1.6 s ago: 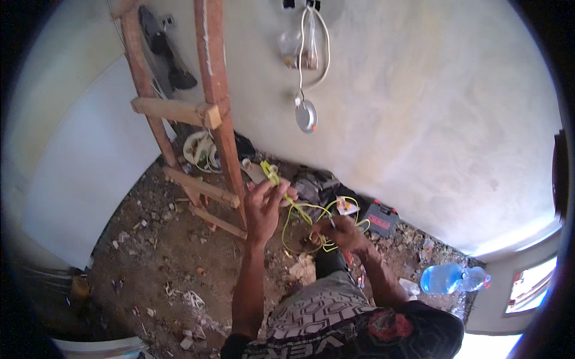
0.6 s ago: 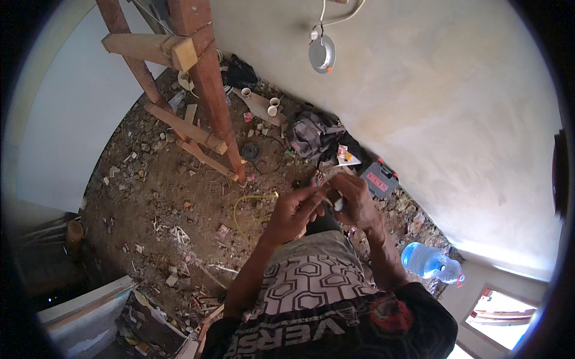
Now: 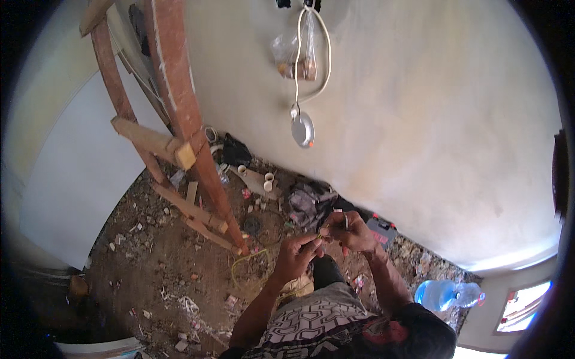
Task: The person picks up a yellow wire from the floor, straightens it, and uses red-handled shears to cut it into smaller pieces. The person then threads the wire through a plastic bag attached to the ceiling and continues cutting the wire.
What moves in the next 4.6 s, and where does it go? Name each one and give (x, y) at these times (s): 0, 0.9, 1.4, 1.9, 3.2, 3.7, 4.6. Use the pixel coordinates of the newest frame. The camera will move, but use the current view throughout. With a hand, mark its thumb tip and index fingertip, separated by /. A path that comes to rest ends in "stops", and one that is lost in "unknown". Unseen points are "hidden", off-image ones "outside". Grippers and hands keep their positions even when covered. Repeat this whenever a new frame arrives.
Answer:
yellow wire: (256, 255) (301, 145) (311, 123) (313, 121) (301, 128) (305, 136) (312, 132)
red-handled shears: (345, 224) (343, 193) (346, 86) (350, 83) (344, 117) (346, 112) (350, 106)
left hand: (318, 239)/(324, 240) (295, 105)/(296, 107) (319, 97)/(318, 98) (318, 92)/(324, 95) (317, 95)/(319, 98) (323, 108)/(328, 113) (324, 106)/(324, 105)
right hand: (326, 231)/(325, 234) (343, 200)/(340, 199) (329, 93)/(331, 85) (326, 91)/(331, 83) (334, 117)/(335, 115) (337, 117)/(335, 102) (338, 107)/(338, 101)

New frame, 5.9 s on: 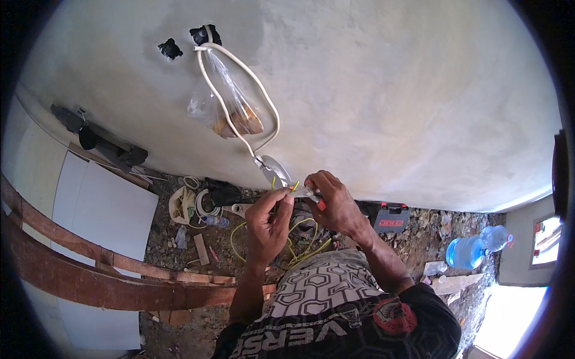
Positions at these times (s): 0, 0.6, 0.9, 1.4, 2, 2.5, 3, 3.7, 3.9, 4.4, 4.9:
yellow wire: (293, 250) (291, 246) (291, 244) (301, 242) (297, 240) (299, 244) (299, 235) (306, 231) (302, 232) (302, 229) (303, 236)
red-handled shears: (310, 195) (303, 195) (304, 194) (303, 194) (299, 198) (300, 199) (317, 176) (327, 157) (330, 158) stops
left hand: (289, 199)/(289, 192) (288, 205)/(288, 196) (286, 205)/(287, 197) (304, 206)/(300, 203) (304, 194)/(280, 211) (302, 196)/(281, 214) (293, 192)/(277, 214) (303, 211)/(285, 216) (295, 199)/(289, 200) (286, 194)/(283, 191) (288, 199)/(297, 189)
right hand: (310, 201)/(311, 183) (310, 201)/(303, 179) (311, 200)/(303, 177) (308, 202)/(306, 181) (299, 208)/(291, 195) (298, 208)/(292, 198) (303, 184)/(303, 187) (300, 182)/(302, 170) (300, 181)/(304, 172) (304, 176)/(307, 173) (300, 182)/(304, 174)

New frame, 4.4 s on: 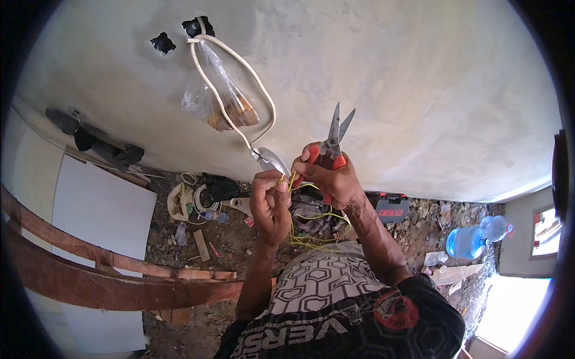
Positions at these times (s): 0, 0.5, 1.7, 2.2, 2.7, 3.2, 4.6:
yellow wire: (301, 220) (303, 227) (291, 231) (291, 234) (293, 234) (293, 232) (296, 221)
red-handled shears: (332, 145) (329, 148) (327, 165) (301, 185) stops
left hand: (284, 184)/(281, 182) (286, 190)/(295, 180) (277, 183)/(276, 184) (282, 186)/(280, 184) (285, 190)/(281, 185) (288, 189)/(285, 187) (307, 188)/(291, 198)
right hand: (301, 165)/(304, 163) (298, 172)/(302, 164) (306, 173)/(313, 168) (310, 193)/(309, 176) (309, 198)/(304, 175) (308, 194)/(305, 173) (303, 197)/(299, 183)

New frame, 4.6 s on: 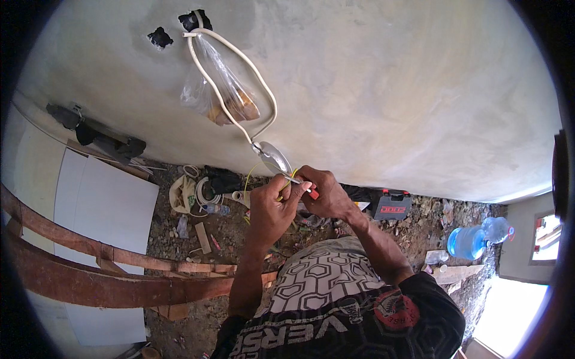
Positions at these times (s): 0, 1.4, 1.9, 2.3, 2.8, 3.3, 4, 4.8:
yellow wire: (295, 220) (301, 220) (299, 200) (304, 188) (309, 187) (311, 166) (337, 92) (306, 103)
red-handled shears: (304, 186) (328, 182) (328, 188) (336, 178) (335, 168) (345, 154) (248, 27) (249, 24)
left hand: (307, 186)/(290, 196) (272, 192)/(286, 192) (271, 178)/(277, 170) (275, 165)/(278, 156) (276, 156)/(281, 147) (277, 137)/(276, 131) (180, 48)/(175, 43) (183, 30)/(184, 28)
right hand: (304, 194)/(299, 180) (307, 197)/(308, 201) (305, 200)/(306, 203) (311, 189)/(312, 194) (317, 187)/(321, 194) (320, 167)/(321, 173) (238, 48)/(245, 47) (218, 40)/(219, 42)

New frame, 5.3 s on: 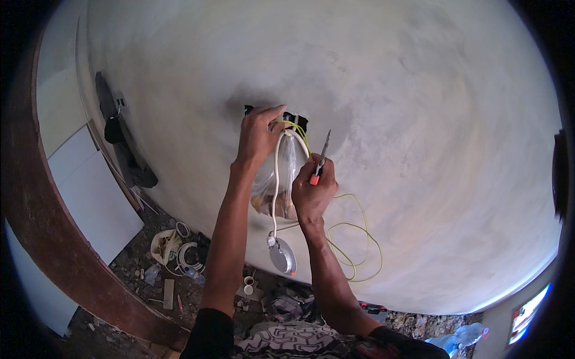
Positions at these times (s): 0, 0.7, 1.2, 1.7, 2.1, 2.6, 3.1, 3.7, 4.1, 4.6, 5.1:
yellow wire: (346, 224) (353, 226) (348, 226) (342, 220) (346, 212) (360, 201) (359, 199) (356, 200) (357, 200) (351, 200) (352, 199)
red-handled shears: (320, 165) (345, 173) (338, 160) (322, 148) (300, 120) (298, 118) (310, 123) (308, 128) (309, 128) (312, 130) (313, 131)
left hand: (285, 122)/(284, 110) (293, 135)/(297, 126) (300, 131)/(301, 125) (278, 124)/(278, 121) (262, 120)/(260, 116) (247, 118)/(247, 116) (248, 116)/(247, 116) (256, 115)/(252, 114) (253, 114)/(251, 115) (254, 114)/(248, 112) (255, 114)/(253, 112)
right hand: (314, 161)/(315, 159) (318, 168)/(313, 167) (313, 155)/(308, 153) (300, 147)/(300, 147) (292, 133)/(293, 130) (296, 130)/(299, 128) (306, 140)/(309, 131) (307, 137)/(310, 137) (309, 140)/(310, 140) (309, 142)/(313, 144) (310, 146)/(312, 141)

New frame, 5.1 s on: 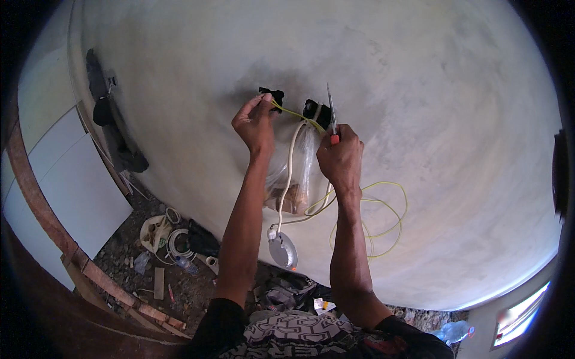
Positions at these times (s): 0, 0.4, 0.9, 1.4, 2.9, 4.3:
yellow wire: (370, 199) (370, 199) (370, 200) (367, 201) (365, 202) (381, 236)
red-handled shears: (333, 122) (327, 114) (329, 117) (335, 114) (336, 115) (352, 213)
left hand: (267, 97)/(264, 95) (259, 96)/(256, 98) (259, 98)/(256, 101) (259, 100)/(255, 104) (252, 100)/(252, 104) (324, 227)/(328, 213)
right hand: (329, 139)/(331, 133) (326, 131)/(330, 123) (327, 134)/(330, 121) (328, 131)/(330, 123) (326, 132)/(325, 128) (330, 223)/(329, 218)

